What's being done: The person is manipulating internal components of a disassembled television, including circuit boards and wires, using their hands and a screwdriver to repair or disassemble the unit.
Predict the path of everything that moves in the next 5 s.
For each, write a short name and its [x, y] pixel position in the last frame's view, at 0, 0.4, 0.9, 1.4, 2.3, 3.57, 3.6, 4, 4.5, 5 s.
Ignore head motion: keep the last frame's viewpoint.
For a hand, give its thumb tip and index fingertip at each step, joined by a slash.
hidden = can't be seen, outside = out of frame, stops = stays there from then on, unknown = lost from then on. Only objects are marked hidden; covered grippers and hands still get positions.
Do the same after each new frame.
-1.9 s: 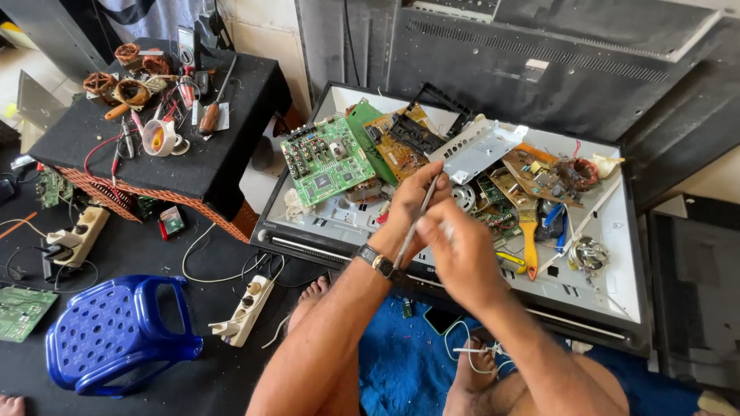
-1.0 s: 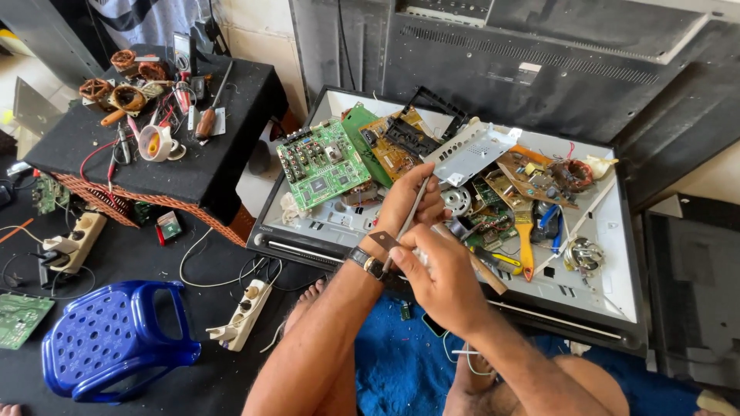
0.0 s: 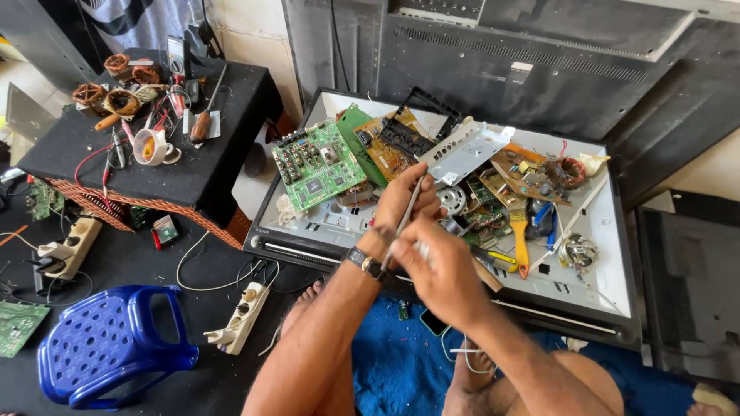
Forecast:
small scraper blade with white wrapped grip: [391, 237] [392, 230] [392, 232] [385, 242] [401, 226] [379, 261] [381, 256] [408, 221] [400, 225] [386, 249]
right hand: [393, 244]/[399, 248] [397, 237]/[402, 241] [398, 239]/[403, 239] [387, 249]/[394, 252] [408, 228]/[411, 236] [390, 255]/[400, 260] [388, 258]/[398, 263] [416, 226]/[416, 235] [406, 232]/[413, 235] [392, 253]/[402, 257]

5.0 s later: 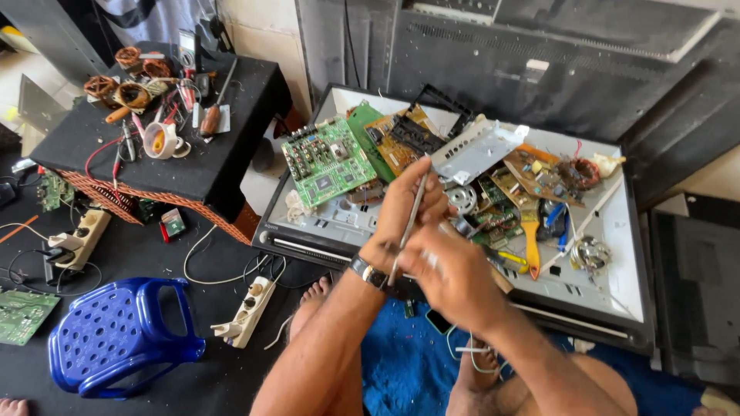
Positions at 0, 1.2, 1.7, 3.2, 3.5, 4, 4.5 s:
small scraper blade with white wrapped grip: [394, 250] [409, 227] [412, 215] [391, 257] [387, 262] [397, 252] [414, 218]
right hand: [401, 254]/[409, 258] [414, 235]/[420, 239] [420, 220]/[423, 227] [395, 262]/[405, 265] [392, 268]/[405, 272] [405, 255]/[413, 259] [425, 223]/[427, 230]

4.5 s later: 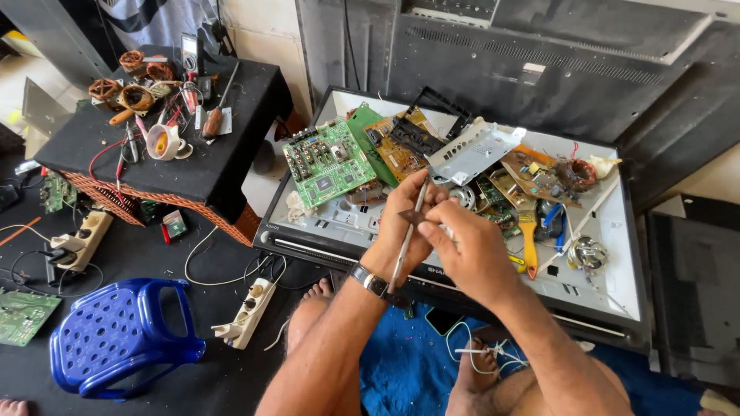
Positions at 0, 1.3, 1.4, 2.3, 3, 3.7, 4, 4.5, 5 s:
small scraper blade with white wrapped grip: [413, 218] [382, 256] [395, 233] [387, 259] [400, 229] [387, 262] [390, 261] [379, 273] [376, 271]
left hand: [422, 167]/[420, 198] [410, 165]/[416, 185] [407, 165]/[413, 185] [414, 168]/[417, 190] [409, 165]/[413, 185] [410, 167]/[415, 191] [410, 167]/[413, 191] [408, 163]/[414, 186] [404, 164]/[410, 186]
right hand: [423, 224]/[426, 231] [391, 258]/[398, 265] [405, 237]/[412, 245] [392, 260]/[400, 267] [407, 233]/[416, 237] [394, 264]/[401, 269] [396, 262]/[405, 269] [385, 277]/[391, 280] [383, 275]/[392, 281]

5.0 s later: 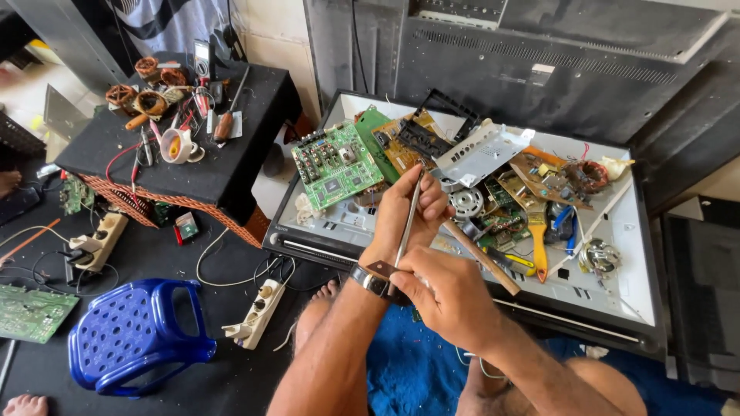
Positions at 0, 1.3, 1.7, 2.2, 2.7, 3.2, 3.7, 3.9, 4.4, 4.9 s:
small scraper blade with white wrapped grip: [385, 270] [402, 237] [382, 263] [390, 256] [405, 233] [407, 229] [402, 240] [386, 270] [399, 249] [412, 230]
right hand: [392, 274]/[400, 281] [412, 243]/[417, 250] [390, 263]/[397, 270] [398, 261]/[406, 267] [414, 239]/[418, 248] [414, 235]/[420, 243] [411, 246]/[416, 252] [394, 272]/[403, 283] [408, 254]/[415, 261] [423, 233]/[427, 247]

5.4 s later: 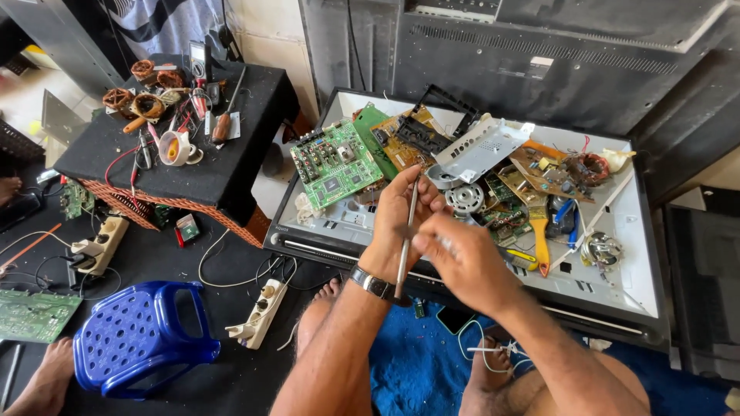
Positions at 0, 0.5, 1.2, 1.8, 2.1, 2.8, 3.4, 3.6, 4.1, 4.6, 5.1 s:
small scraper blade with white wrapped grip: [408, 232] [390, 257] [411, 220] [394, 247] [402, 231] [392, 251] [390, 253] [400, 242] [452, 252] [410, 212] [398, 235]
right hand: [416, 240]/[421, 248] [397, 262]/[405, 269] [420, 227]/[421, 240] [404, 251]/[407, 261] [410, 237]/[412, 243] [401, 258]/[404, 266] [396, 264]/[402, 272] [406, 248]/[411, 257] [427, 250]/[427, 264] [420, 221]/[420, 227] [408, 244]/[411, 246]

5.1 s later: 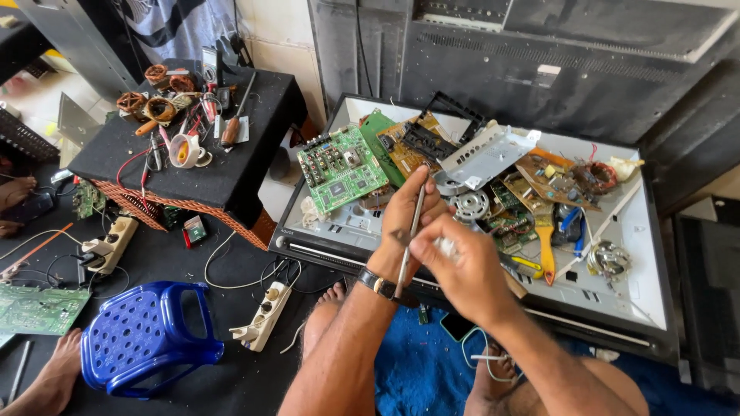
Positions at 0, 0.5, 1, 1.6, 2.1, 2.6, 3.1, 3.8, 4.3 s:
small scraper blade with white wrapped grip: [404, 238] [399, 243] [399, 245] [402, 246] [396, 253] [410, 234] [412, 223] [386, 266] [398, 257]
left hand: [419, 167]/[426, 190] [425, 169]/[429, 192] [425, 172]/[432, 195] [426, 172]/[432, 195] [433, 176]/[433, 199] [429, 174]/[434, 195] [425, 168]/[429, 190] stops
right hand: [414, 247]/[417, 250] [412, 248]/[418, 257] [405, 251]/[414, 258] [409, 253]/[415, 257] [404, 259]/[412, 263] [416, 238]/[422, 243] [422, 229]/[428, 233] [394, 270]/[402, 276] [405, 259]/[409, 269]

